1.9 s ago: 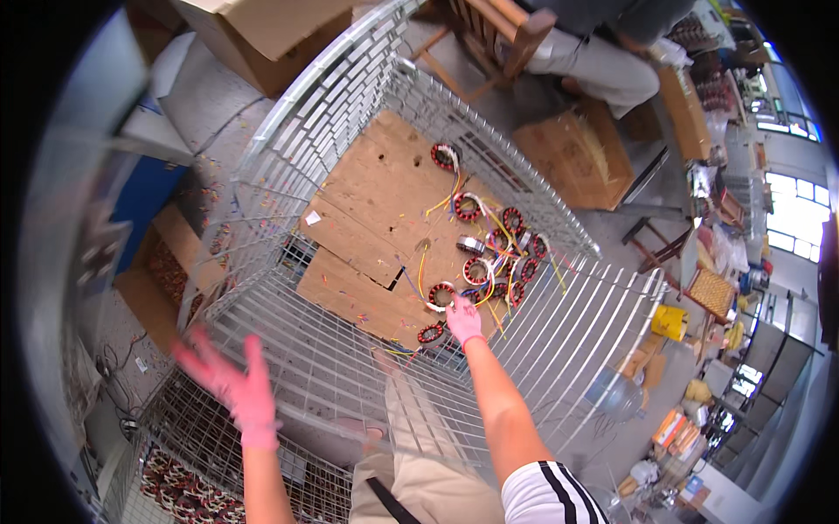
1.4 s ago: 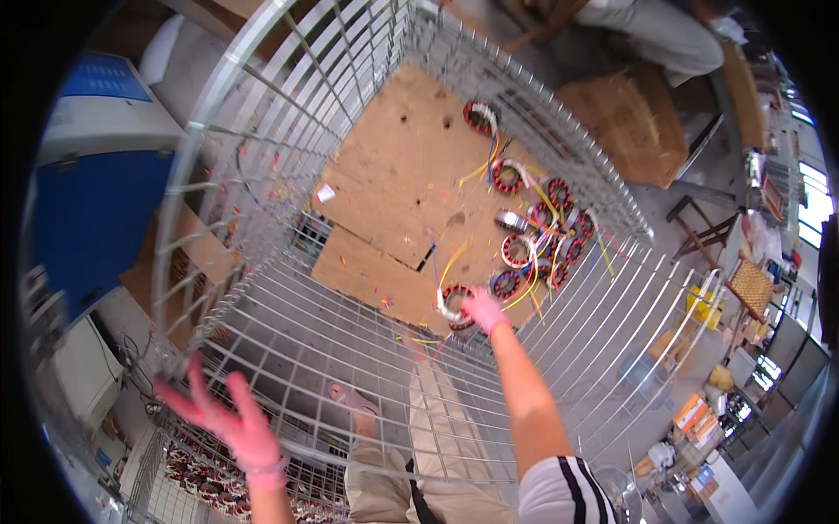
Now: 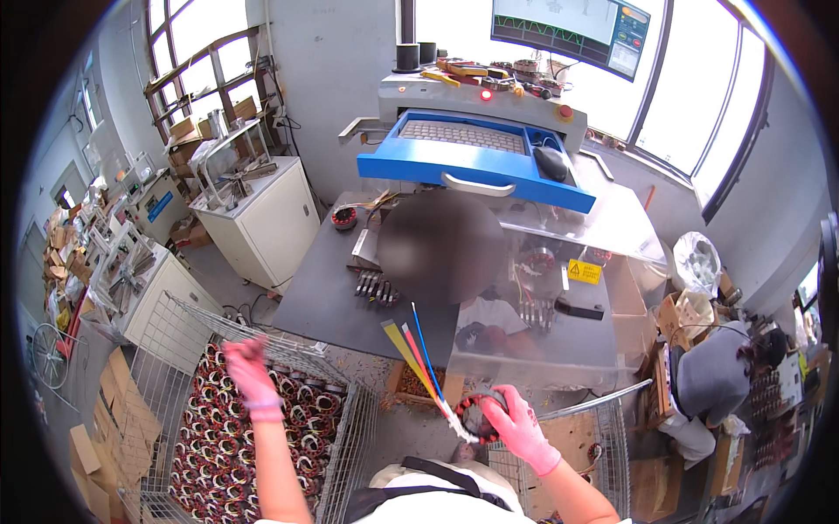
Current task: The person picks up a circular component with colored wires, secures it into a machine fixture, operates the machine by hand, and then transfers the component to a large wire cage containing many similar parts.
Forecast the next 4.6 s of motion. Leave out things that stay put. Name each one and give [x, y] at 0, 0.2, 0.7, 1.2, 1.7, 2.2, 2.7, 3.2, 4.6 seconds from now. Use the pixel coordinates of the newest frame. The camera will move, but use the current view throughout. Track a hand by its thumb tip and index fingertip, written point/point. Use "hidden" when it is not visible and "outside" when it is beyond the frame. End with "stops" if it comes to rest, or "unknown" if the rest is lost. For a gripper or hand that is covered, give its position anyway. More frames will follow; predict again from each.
red ring stator with colored wires: [480, 417] [469, 371] [383, 312] [386, 234] [391, 229] stops
left hand: [232, 344]/[245, 349] [382, 402]/[371, 386] [313, 276]/[322, 286] [352, 283]/[355, 278] [365, 288]/[364, 275] [376, 326]/[379, 306] [375, 312]/[377, 301] [327, 206]/[332, 207] [314, 206]/[340, 207]
right hand: [485, 403]/[492, 389] [476, 360]/[482, 348] [392, 314]/[402, 301] [391, 240]/[398, 224] [358, 262]/[356, 274] [382, 270]/[387, 269] [377, 273]/[383, 271] [376, 267]/[382, 269] [372, 254]/[369, 267]

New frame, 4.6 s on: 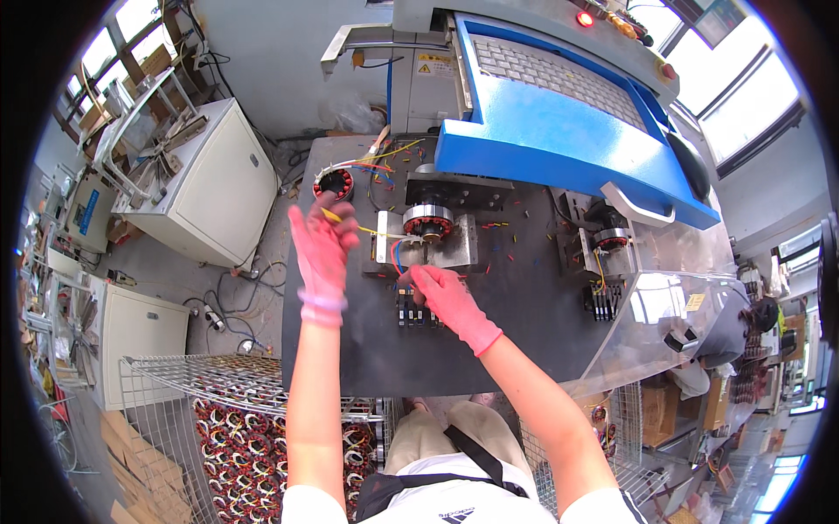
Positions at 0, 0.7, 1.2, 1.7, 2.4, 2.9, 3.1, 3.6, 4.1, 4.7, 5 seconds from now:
red ring stator with colored wires: [611, 238] [611, 238] [611, 238] [611, 238] [611, 238] [611, 238] [611, 238] [612, 251] [593, 434] outside outside
clear sliding safety cover with yellow label: [658, 309] [658, 309] [658, 309] [617, 297] [441, 294] [412, 302] stops
left hand: [293, 208]/[335, 196] [407, 352]/[402, 325] [376, 333]/[364, 320] [372, 359]/[360, 348] [559, 415]/[553, 398] [601, 347]/[601, 320] [593, 344]/[590, 319] [605, 339]/[599, 315] [568, 431]/[588, 403] outside outside
right hand: [412, 272]/[406, 287] [410, 287]/[413, 282] [426, 309]/[428, 293] [690, 347]/[685, 344] [553, 403]/[545, 394] [555, 390]/[545, 371] [591, 303]/[600, 271] [608, 256]/[610, 232] [605, 375]/[586, 370] outside outside

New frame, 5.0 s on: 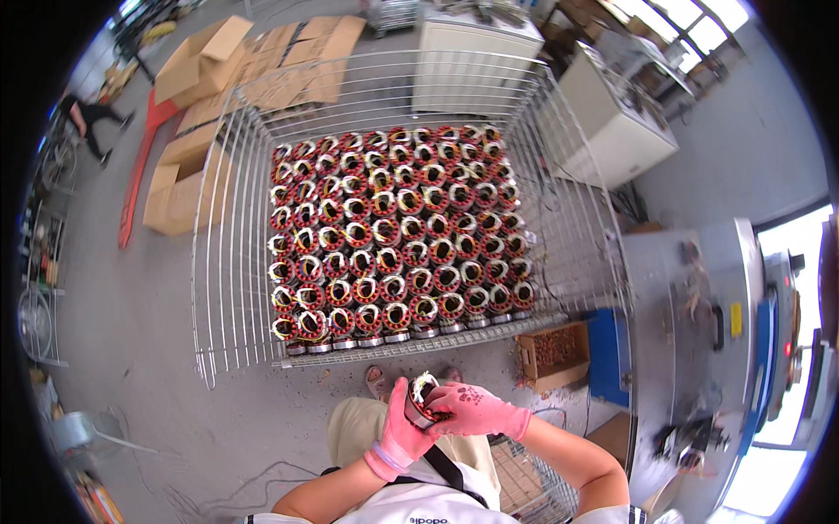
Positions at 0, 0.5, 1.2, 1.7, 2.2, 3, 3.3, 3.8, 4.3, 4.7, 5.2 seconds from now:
red ring stator with colored wires: [426, 402] [345, 283] [339, 270] [338, 270] hidden hidden hidden hidden hidden hidden hidden
red ring stator with colored wires: outside outside outside outside outside outside outside [498, 515] outside [596, 496] [627, 502]
left hand: [395, 381]/[433, 379] [355, 429]/[366, 422] [356, 423]/[366, 413] [365, 432]/[374, 418] [387, 394]/[397, 386] [564, 476]/[585, 465] [563, 474]/[588, 466] [564, 474]/[588, 469] [558, 499]/[557, 494] [608, 461]/[600, 464] [657, 288]/[660, 310]
right hand: [431, 432]/[431, 413] [350, 302]/[352, 294] [343, 287]/[344, 278] [343, 288]/[341, 276] [489, 351]/[492, 343] [475, 514]/[468, 510] [478, 505]/[471, 514] [491, 508]/[485, 506] [564, 523]/[562, 511] [596, 481]/[586, 469] [632, 492]/[629, 483]

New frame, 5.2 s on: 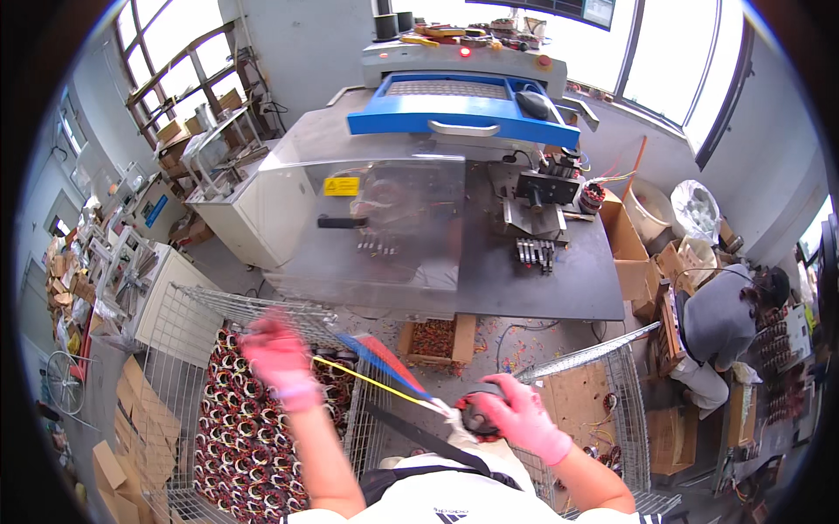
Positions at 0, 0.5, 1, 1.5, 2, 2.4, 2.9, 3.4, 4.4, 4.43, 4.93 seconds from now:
red ring stator with colored wires: [481, 414] [558, 294] [537, 219] [528, 198] [524, 209] [527, 199] stops
left hand: [244, 338]/[257, 342] [484, 251]/[483, 257] [496, 267]/[496, 266] [508, 251]/[506, 244] unknown
right hand: [480, 397]/[486, 380] [553, 291]/[553, 286] [529, 230]/[534, 216] [525, 221]/[526, 218] [535, 220]/[532, 200] [519, 228]/[519, 234] [522, 241]/[524, 239] [518, 245]/[522, 242] [519, 241]/[522, 238] [518, 241]/[522, 238] [515, 232]/[517, 237]

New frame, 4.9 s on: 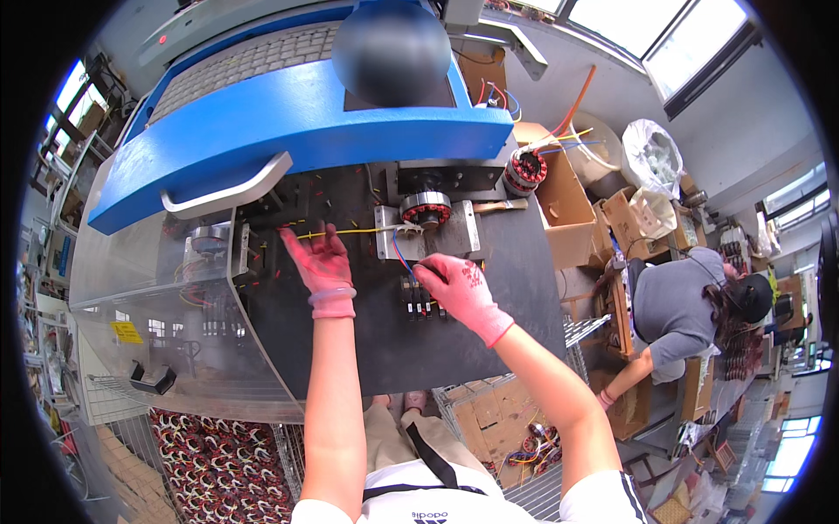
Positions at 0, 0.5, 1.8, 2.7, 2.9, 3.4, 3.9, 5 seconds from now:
red ring stator with colored wires: [210, 240] [210, 240] [210, 240] [210, 240] [210, 240] [225, 240] [257, 487] outside
clear sliding safety cover with yellow label: [164, 325] [164, 325] [262, 310] [444, 311] [444, 311] [444, 311] [444, 311] hidden
left hand: [282, 237]/[305, 220] [439, 349]/[423, 312] [334, 440]/[319, 417] [251, 343]/[236, 320] [253, 344]/[241, 324] [254, 342]/[238, 318] [234, 483]/[261, 449] outside
right hand: [416, 274]/[422, 273] [426, 275]/[433, 270] [394, 407]/[392, 397] [375, 345]/[393, 311] [201, 313]/[202, 272] [228, 241]/[229, 216] [224, 428]/[228, 421] outside

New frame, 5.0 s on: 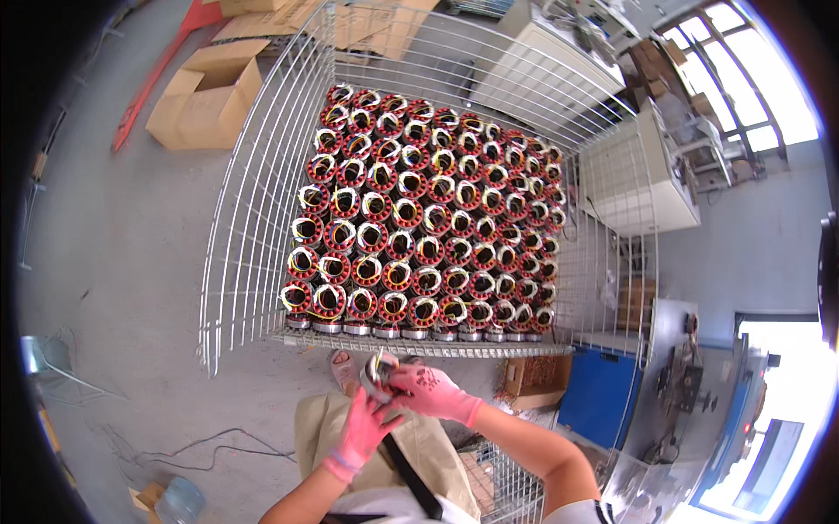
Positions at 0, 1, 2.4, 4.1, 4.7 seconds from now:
red ring stator with colored wires: [381, 377] [370, 272] hidden hidden hidden
red ring stator with colored wires: hidden hidden [384, 480] [643, 488] [675, 431]
left hand: [356, 390]/[383, 386] [342, 429]/[348, 419] [504, 515]/[512, 507] [619, 418]/[618, 406] [693, 238]/[689, 231]
right hand: [393, 401]/[393, 388] [365, 290]/[368, 284] [391, 477]/[394, 475] [649, 490]/[648, 485] [681, 426]/[678, 425]

